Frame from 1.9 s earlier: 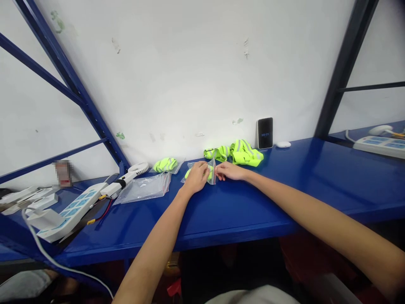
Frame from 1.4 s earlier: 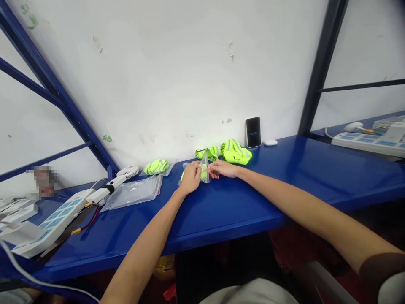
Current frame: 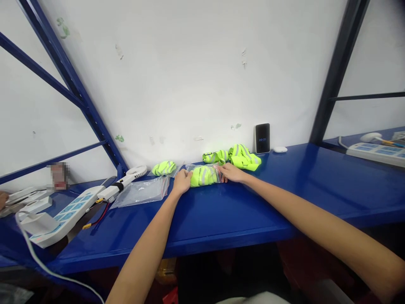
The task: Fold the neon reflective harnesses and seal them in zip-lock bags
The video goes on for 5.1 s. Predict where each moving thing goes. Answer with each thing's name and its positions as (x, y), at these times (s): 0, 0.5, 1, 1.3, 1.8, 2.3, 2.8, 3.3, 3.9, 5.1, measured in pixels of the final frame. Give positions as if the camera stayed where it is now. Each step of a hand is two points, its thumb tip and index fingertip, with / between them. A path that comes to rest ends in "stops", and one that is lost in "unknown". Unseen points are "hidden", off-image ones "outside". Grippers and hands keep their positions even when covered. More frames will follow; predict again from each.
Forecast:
neon reflective harness: (203, 176) (203, 171) (208, 173) (206, 161) (209, 160) (209, 156) (213, 169) (208, 169) (215, 167) (215, 167)
clear zip-lock bag: (204, 175) (201, 171) (206, 174) (202, 162) (200, 164) (187, 161) (168, 173) (151, 183) hidden (143, 190)
neon reflective harness: (164, 168) (164, 168) (164, 168) (164, 168) (164, 168) (164, 168) (164, 168) (164, 168) (164, 168) (189, 164)
clear zip-lock bag: (166, 169) (166, 169) (166, 169) (166, 169) (166, 169) (166, 169) (166, 169) (166, 169) (166, 169) (186, 160)
left hand: (193, 172)/(189, 176) (191, 170)/(184, 169) (196, 172)/(196, 171) (186, 162)/(189, 159) (186, 163)/(189, 158) (168, 162)/(172, 156) unknown
right hand: (212, 167)/(221, 177) (212, 175)/(212, 171) unknown

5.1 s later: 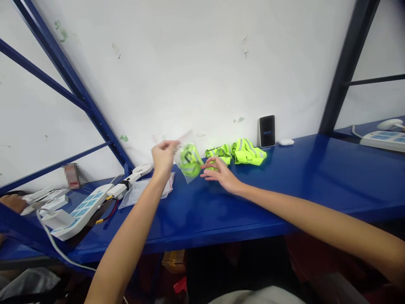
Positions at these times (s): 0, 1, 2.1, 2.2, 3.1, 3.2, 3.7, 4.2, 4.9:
neon reflective harness: (190, 160) (204, 181) (200, 185) (200, 186) (208, 182) (207, 182) (209, 181) (217, 180) (204, 205)
clear zip-lock bag: (188, 157) (205, 191) (200, 186) (200, 186) (213, 185) (213, 185) (207, 183) (145, 183) (143, 188)
left hand: (179, 144)/(179, 146) (217, 181)/(208, 187) (197, 172)/(191, 180) (193, 170)/(189, 180) (194, 177)/(192, 175) (196, 179)/(195, 179) (191, 179)/(182, 179) (131, 179)/(122, 173) (192, 167)/(199, 167)
right hand: (205, 172)/(205, 166) (206, 172)/(205, 183) (214, 198)/(218, 202) (216, 198)/(221, 200) (226, 183)/(225, 190) (223, 183)/(223, 189) (220, 181)/(218, 177) (227, 182)/(226, 174) (225, 206)/(236, 215)

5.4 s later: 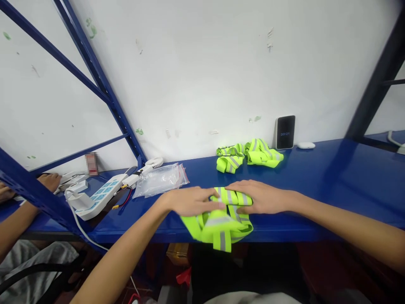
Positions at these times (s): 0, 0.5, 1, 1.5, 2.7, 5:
neon reflective harness: (218, 217) (228, 221) (235, 208) (238, 215) (230, 149) (232, 210)
left hand: (225, 208)/(222, 209) (217, 199)/(222, 175) (216, 159)/(211, 150) (216, 156)/(216, 151) (200, 172)/(198, 171) (205, 157)/(215, 161)
right hand: (240, 214)/(224, 190) (220, 180)/(220, 177) (239, 161)/(234, 163) (227, 178)/(223, 155) (274, 65)/(273, 70) (235, 179)/(228, 133)

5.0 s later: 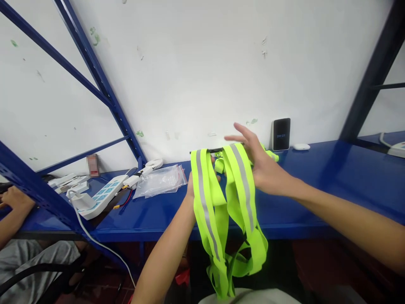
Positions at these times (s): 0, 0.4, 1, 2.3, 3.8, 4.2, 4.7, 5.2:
neon reflective harness: (227, 207) (233, 197) (239, 150) (258, 153) (240, 200) (219, 230) (221, 222) (220, 207)
right hand: (229, 178)/(223, 136) (232, 135)/(229, 138) (249, 64)/(243, 44) unknown

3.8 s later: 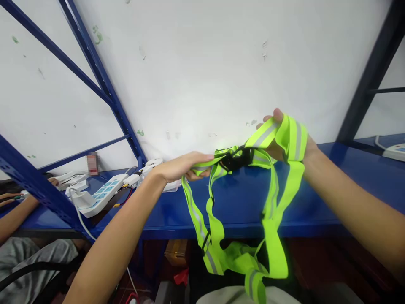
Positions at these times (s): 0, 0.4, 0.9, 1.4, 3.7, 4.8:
neon reflective harness: (240, 198) (220, 226) (221, 220) (220, 206) (228, 194) (226, 200)
left hand: (218, 165)/(203, 173) (184, 169)/(182, 181) (163, 152)/(195, 161) (182, 111)/(213, 119) (176, 246)/(198, 199) (201, 236)/(207, 258)

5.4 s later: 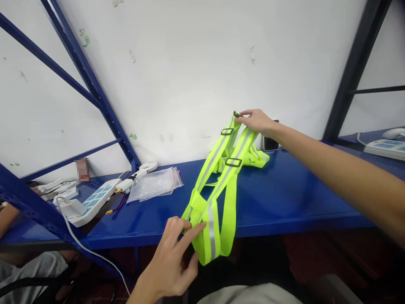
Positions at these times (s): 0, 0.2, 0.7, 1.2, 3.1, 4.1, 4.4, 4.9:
neon reflective harness: (218, 186) (217, 185) (223, 188) (222, 203) (220, 213) (224, 216) (229, 214) (229, 214)
left hand: (191, 249)/(203, 222) (203, 238)/(201, 214) (202, 271)/(223, 254) (193, 276)/(205, 274) (208, 161)/(210, 161) (211, 166)/(212, 171) (208, 165)/(214, 162) (217, 165)/(212, 159)
right hand: (234, 121)/(237, 117) (233, 119)/(235, 119) (231, 114)/(234, 122) (224, 121)/(223, 122) (217, 167)/(220, 169) (219, 165)/(215, 160) (220, 164)/(221, 150) (221, 167)/(221, 164)

